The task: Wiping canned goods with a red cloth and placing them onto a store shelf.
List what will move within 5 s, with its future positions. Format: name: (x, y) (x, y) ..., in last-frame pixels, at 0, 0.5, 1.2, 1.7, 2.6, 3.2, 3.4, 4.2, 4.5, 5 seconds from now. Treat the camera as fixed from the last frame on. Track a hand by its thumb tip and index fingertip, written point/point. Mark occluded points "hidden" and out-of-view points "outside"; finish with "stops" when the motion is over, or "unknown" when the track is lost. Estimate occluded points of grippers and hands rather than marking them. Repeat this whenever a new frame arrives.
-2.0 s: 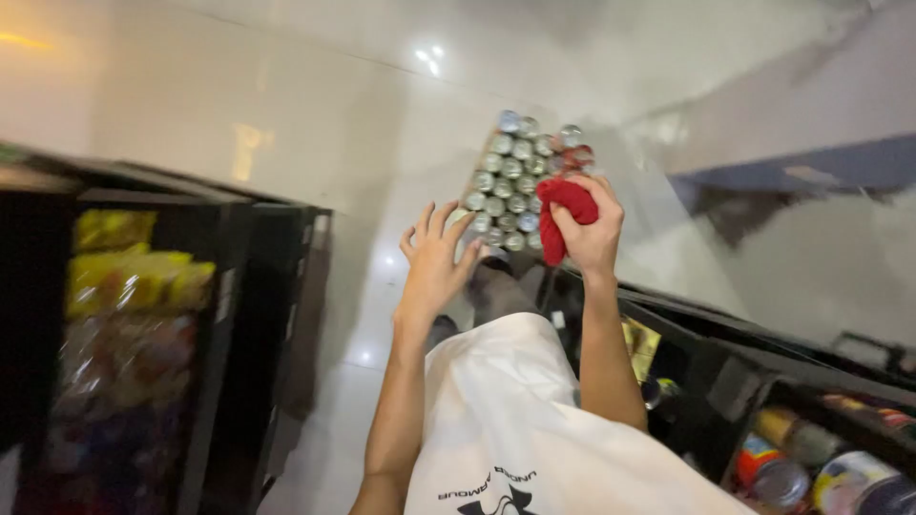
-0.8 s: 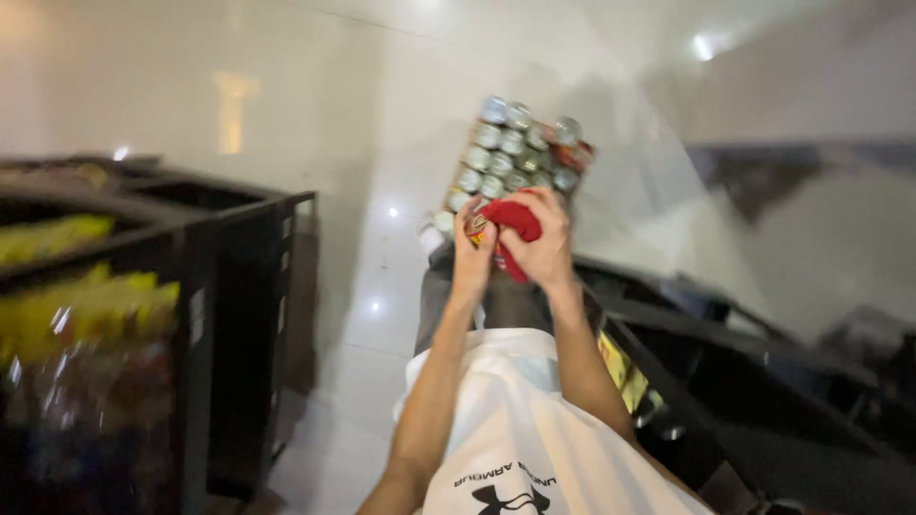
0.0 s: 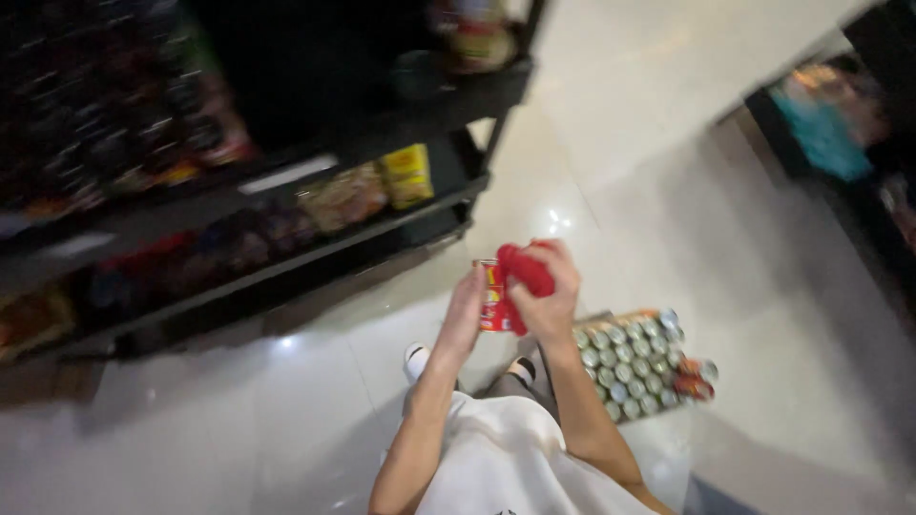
red cloth: (525, 276) (358, 311) (340, 241) (366, 163) (374, 135) (415, 211) (456, 253) (773, 410) (804, 458) (740, 465)
red Mega can with red lid: (494, 296) (303, 318) (240, 290) (244, 49) (211, 10) (229, 10) stops
left hand: (480, 268)/(507, 268) (346, 328)/(307, 282) (284, 286)/(235, 262) (279, 63)/(236, 36) (274, 45)/(227, 20) (374, 154)/(355, 121) (422, 230)/(423, 205) (715, 372)/(726, 357) (707, 384)/(721, 368) (704, 365)/(732, 372)
right hand: (516, 282)/(523, 254) (354, 323)/(334, 294) (329, 239)/(321, 210) (357, 156)/(350, 126) (362, 131)/(358, 98) (409, 208)/(404, 185) (451, 250)/(448, 228) (777, 404)/(789, 398) (809, 451)/(813, 450) (744, 458)/(748, 460)

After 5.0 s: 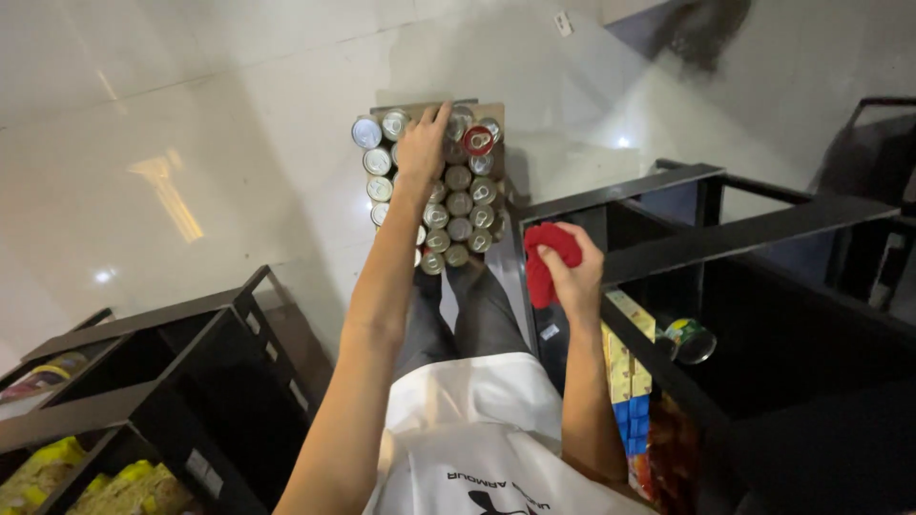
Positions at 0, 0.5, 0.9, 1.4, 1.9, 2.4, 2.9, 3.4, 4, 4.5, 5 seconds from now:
red cloth: (548, 256) (389, 321) outside outside outside outside outside outside outside outside outside
red-orange can with silver lid: (458, 122) (384, 286) (261, 504) outside outside outside outside outside outside outside outside
left hand: (429, 143)/(447, 99) (332, 308)/(347, 269) outside outside outside outside outside outside outside outside outside
right hand: (542, 247)/(550, 228) (383, 321)/(359, 299) outside outside outside outside outside outside outside outside outside

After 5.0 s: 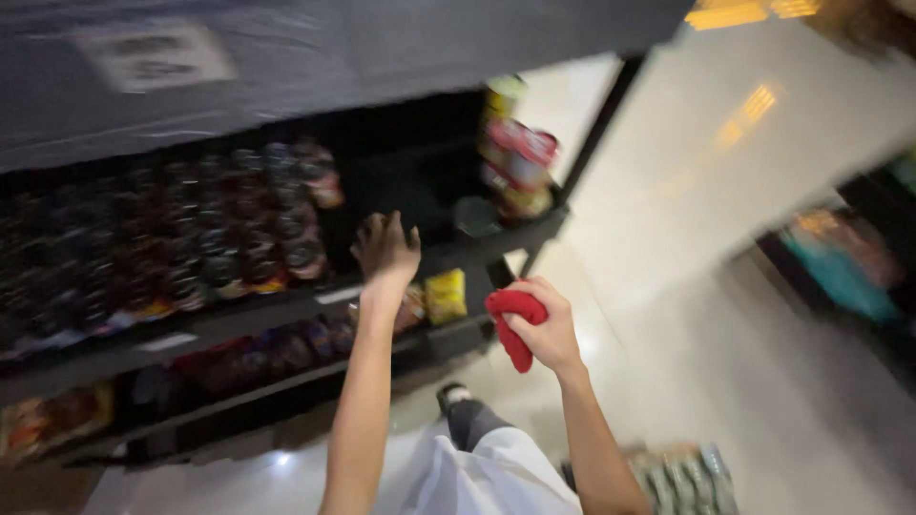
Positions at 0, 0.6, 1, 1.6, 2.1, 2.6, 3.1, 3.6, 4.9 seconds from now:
red cloth: (514, 320) (720, 476) outside outside outside outside (701, 432) (501, 449) (477, 407)
red Mega can with red lid: outside outside outside outside outside (781, 480) (644, 397) (464, 407) (412, 403)
left hand: (415, 230)/(395, 213) (686, 472)/(692, 446) outside/(809, 502) outside outside (823, 472)/(806, 470) (644, 376)/(658, 378) (436, 400)/(467, 389) (403, 405)/(389, 354)
right hand: (510, 317)/(505, 296) (719, 473)/(732, 448) outside outside outside (890, 514)/outside (682, 446)/(695, 415) (492, 463)/(488, 431) (472, 406)/(460, 382)

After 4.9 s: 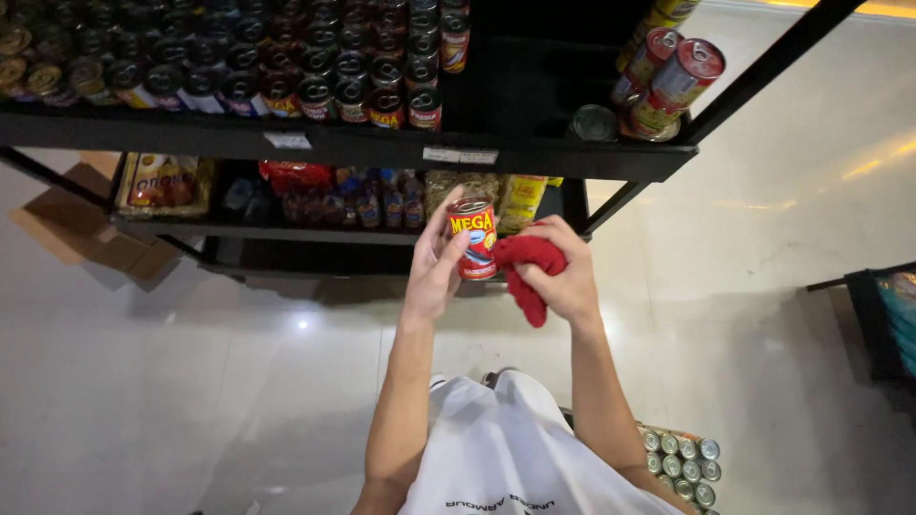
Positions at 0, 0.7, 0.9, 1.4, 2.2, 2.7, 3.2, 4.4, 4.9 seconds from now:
red cloth: (528, 267) (542, 167) (547, 139) (531, 131) (635, 315) (805, 505) outside (737, 479) (692, 415)
red Mega can with red lid: (472, 239) (491, 75) (469, 56) (454, 56) (458, 63) stops
green and red can with gold lid: hidden hidden hidden hidden hidden hidden hidden (624, 390) (574, 366)
left hand: (466, 234)/(463, 191) (505, 95)/(485, 31) (474, 70)/(466, 21) (444, 57)/(431, 19) (624, 280)/(626, 266) (799, 464)/(808, 454) (690, 483)/(707, 462) (624, 400)/(621, 381) (575, 374)/(568, 350)
right hand: (524, 265)/(520, 240) (534, 157)/(538, 133) (542, 132)/(546, 107) (524, 128)/(529, 104) (630, 308)/(637, 287) (801, 501)/(818, 490) outside (737, 471)/(745, 463) (689, 408)/(696, 400)

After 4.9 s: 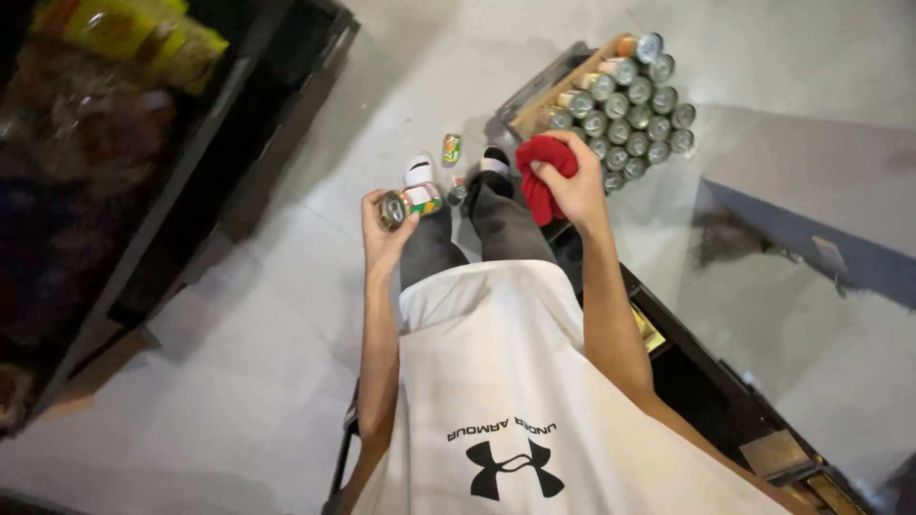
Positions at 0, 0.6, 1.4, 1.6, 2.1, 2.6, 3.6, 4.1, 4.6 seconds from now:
red cloth: (544, 169) (398, 231) (411, 308) (341, 336) (187, 492) (133, 476) outside outside (417, 286)
green and red can with gold lid: (408, 205) (398, 253) (391, 296) (347, 393) (163, 473) (71, 500) outside hidden hidden
left hand: (415, 215)/(389, 192) (353, 240)/(381, 208) (364, 294)/(370, 254) (374, 405)/(310, 351) (206, 467)/(116, 475) outside/(37, 476) outside outside (289, 282)/(282, 261)
right hand: (537, 163)/(540, 142) (393, 231)/(374, 202) (405, 319)/(380, 302) (333, 328)/(311, 310) (182, 497)/(146, 481) (130, 479)/(94, 465) outside outside (413, 282)/(432, 267)

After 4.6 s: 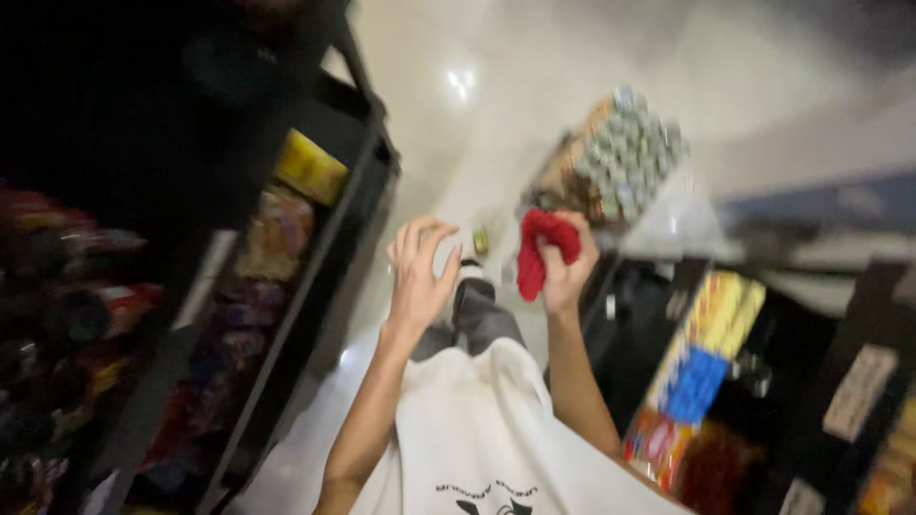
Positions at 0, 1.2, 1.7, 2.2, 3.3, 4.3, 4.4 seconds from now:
red cloth: (544, 246) (532, 262) (515, 273) (529, 269) (542, 230) (414, 197) (421, 198)
green and yellow can: (481, 240) (481, 240) (478, 247) (482, 275) (485, 243) (389, 202) (389, 199)
small red can: hidden (541, 237) (524, 255) (536, 251) hidden (579, 192) (579, 192)
left hand: (459, 252)/(454, 231) (499, 242)/(491, 226) (485, 244)/(495, 238) (496, 262)/(492, 260) (502, 226)/(478, 207) (355, 198)/(371, 177) (357, 204)/(366, 189)
right hand: (540, 242)/(551, 226) (528, 252)/(540, 240) (512, 267)/(521, 251) (524, 260)/(538, 252) (540, 217)/(550, 208) (410, 207)/(398, 173) (419, 209)/(403, 179)

